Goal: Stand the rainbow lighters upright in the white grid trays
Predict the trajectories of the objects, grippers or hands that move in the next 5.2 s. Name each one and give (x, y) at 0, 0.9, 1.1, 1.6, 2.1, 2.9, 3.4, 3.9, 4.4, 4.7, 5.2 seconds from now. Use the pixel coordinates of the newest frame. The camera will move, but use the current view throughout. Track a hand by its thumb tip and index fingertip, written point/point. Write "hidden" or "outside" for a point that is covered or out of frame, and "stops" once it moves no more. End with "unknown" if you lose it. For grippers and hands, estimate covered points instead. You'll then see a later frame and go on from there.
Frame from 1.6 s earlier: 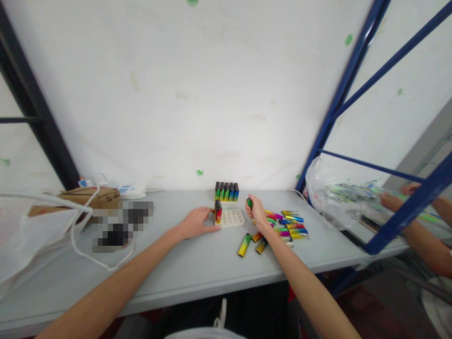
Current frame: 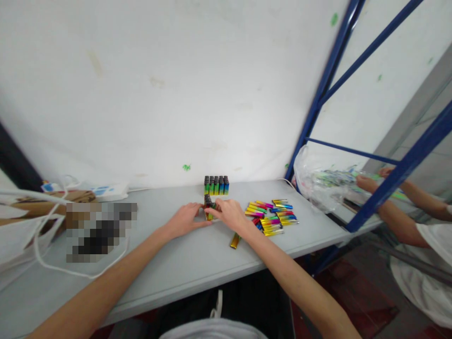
magenta and gold lighter: hidden (261, 196) (258, 187) (236, 186) (238, 188) (228, 192) (220, 197) (213, 202) stops
silver and gold lighter: hidden hidden hidden (280, 199) (280, 199) (280, 199) (280, 199) (280, 199) (280, 200) (279, 200) (256, 178)
right hand: (205, 211)/(213, 211) (259, 197)/(259, 198) (256, 189)/(254, 188) (235, 179)/(231, 188) (231, 184)/(234, 195) (223, 192)/(225, 198) (217, 197)/(221, 203) (210, 207)/(213, 206) (263, 194)/(259, 191) (276, 201)/(276, 201) (253, 176)/(251, 179)

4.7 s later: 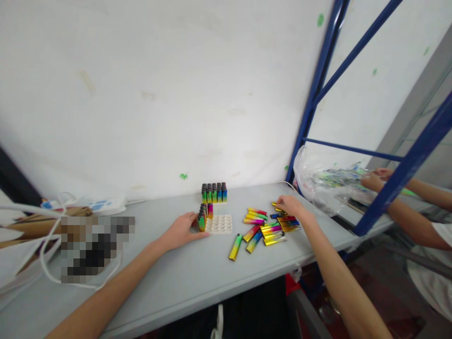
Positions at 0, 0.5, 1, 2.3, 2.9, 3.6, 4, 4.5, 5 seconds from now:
silver and gold lighter: (280, 204) (251, 184) (224, 199) (217, 217) (209, 214) stops
green and gold lighter: hidden hidden hidden hidden hidden hidden hidden (265, 213) (241, 206)
right hand: (277, 206)/(277, 206) (249, 182)/(248, 185) (221, 197)/(226, 208) (215, 209)/(221, 216) (207, 219)/(212, 216) (257, 209)/(258, 211) (256, 210)/(259, 211) (262, 217)/(262, 218) (240, 200)/(240, 202)

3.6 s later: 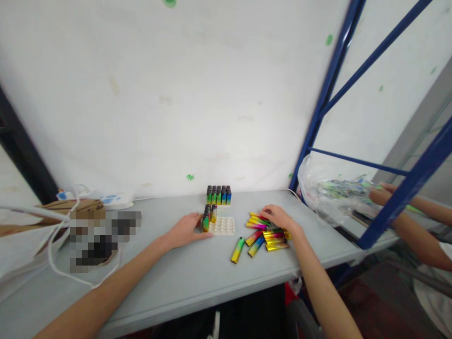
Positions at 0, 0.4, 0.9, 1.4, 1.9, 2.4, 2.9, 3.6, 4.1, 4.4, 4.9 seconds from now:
green and gold lighter: hidden hidden (268, 218) (245, 208) (236, 204) (227, 208) (225, 208) (214, 215) stops
right hand: (260, 213)/(261, 215) (259, 214)/(261, 215) (264, 221)/(265, 222) (245, 202)/(244, 204) (226, 203)/(227, 210) (220, 206)/(225, 216) (220, 207)/(223, 213) (215, 216)/(218, 220) (217, 217)/(224, 222) (269, 207)/(266, 205) (279, 215)/(278, 215)

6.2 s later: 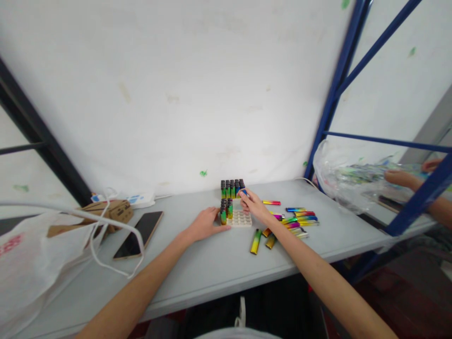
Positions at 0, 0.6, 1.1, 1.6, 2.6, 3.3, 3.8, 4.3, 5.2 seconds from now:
blue and gold lighter: (244, 195) (250, 197) (248, 197) (231, 211) stops
blue and gold lighter: hidden hidden hidden hidden hidden (288, 192) (261, 191) (254, 199) (242, 206)
right hand: (240, 193)/(239, 198) (243, 195)/(249, 204) (242, 194)/(243, 200) (232, 210)/(236, 215) (262, 200)/(266, 206) (291, 193)/(289, 199) (261, 192)/(260, 188) (249, 196)/(256, 208) (239, 206)/(242, 212)

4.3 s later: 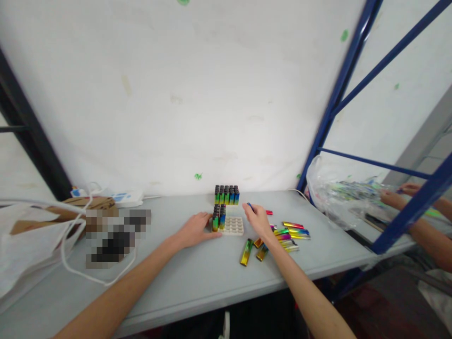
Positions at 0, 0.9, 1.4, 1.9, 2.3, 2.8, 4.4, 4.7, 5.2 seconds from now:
blue and gold lighter: (250, 207) (238, 214) (222, 226) stops
red and gold lighter: (267, 212) (267, 212) (267, 212) (267, 212) (267, 212) (265, 211) (258, 203) (252, 204) (234, 214)
left hand: (222, 234)/(214, 224) (222, 234)/(213, 226) (222, 235)/(214, 226) (222, 234)/(212, 226) (222, 234)/(211, 226) (218, 236)/(211, 227) (224, 241)/(216, 227) stops
right hand: (243, 204)/(249, 216) (232, 213)/(235, 220) (222, 225)/(226, 228) (237, 219)/(240, 224) (266, 219)/(264, 216) (265, 214)/(263, 214) (251, 199)/(253, 211) (246, 202)/(247, 209) (233, 212)/(236, 220)

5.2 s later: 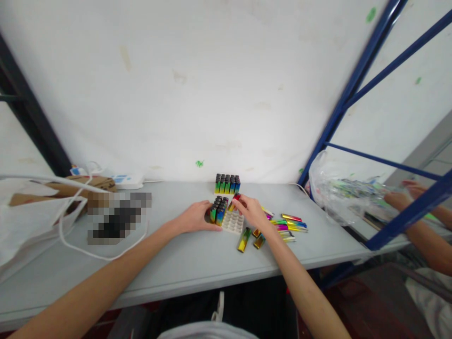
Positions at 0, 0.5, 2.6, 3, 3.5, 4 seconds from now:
silver and gold lighter: hidden (264, 209) (248, 197) (241, 199) (230, 211) (229, 209)
right hand: (233, 200)/(236, 208) (229, 210)/(233, 213) (242, 195)/(249, 206) (237, 199)/(238, 205) (230, 210)/(234, 215) (247, 213)/(248, 213)

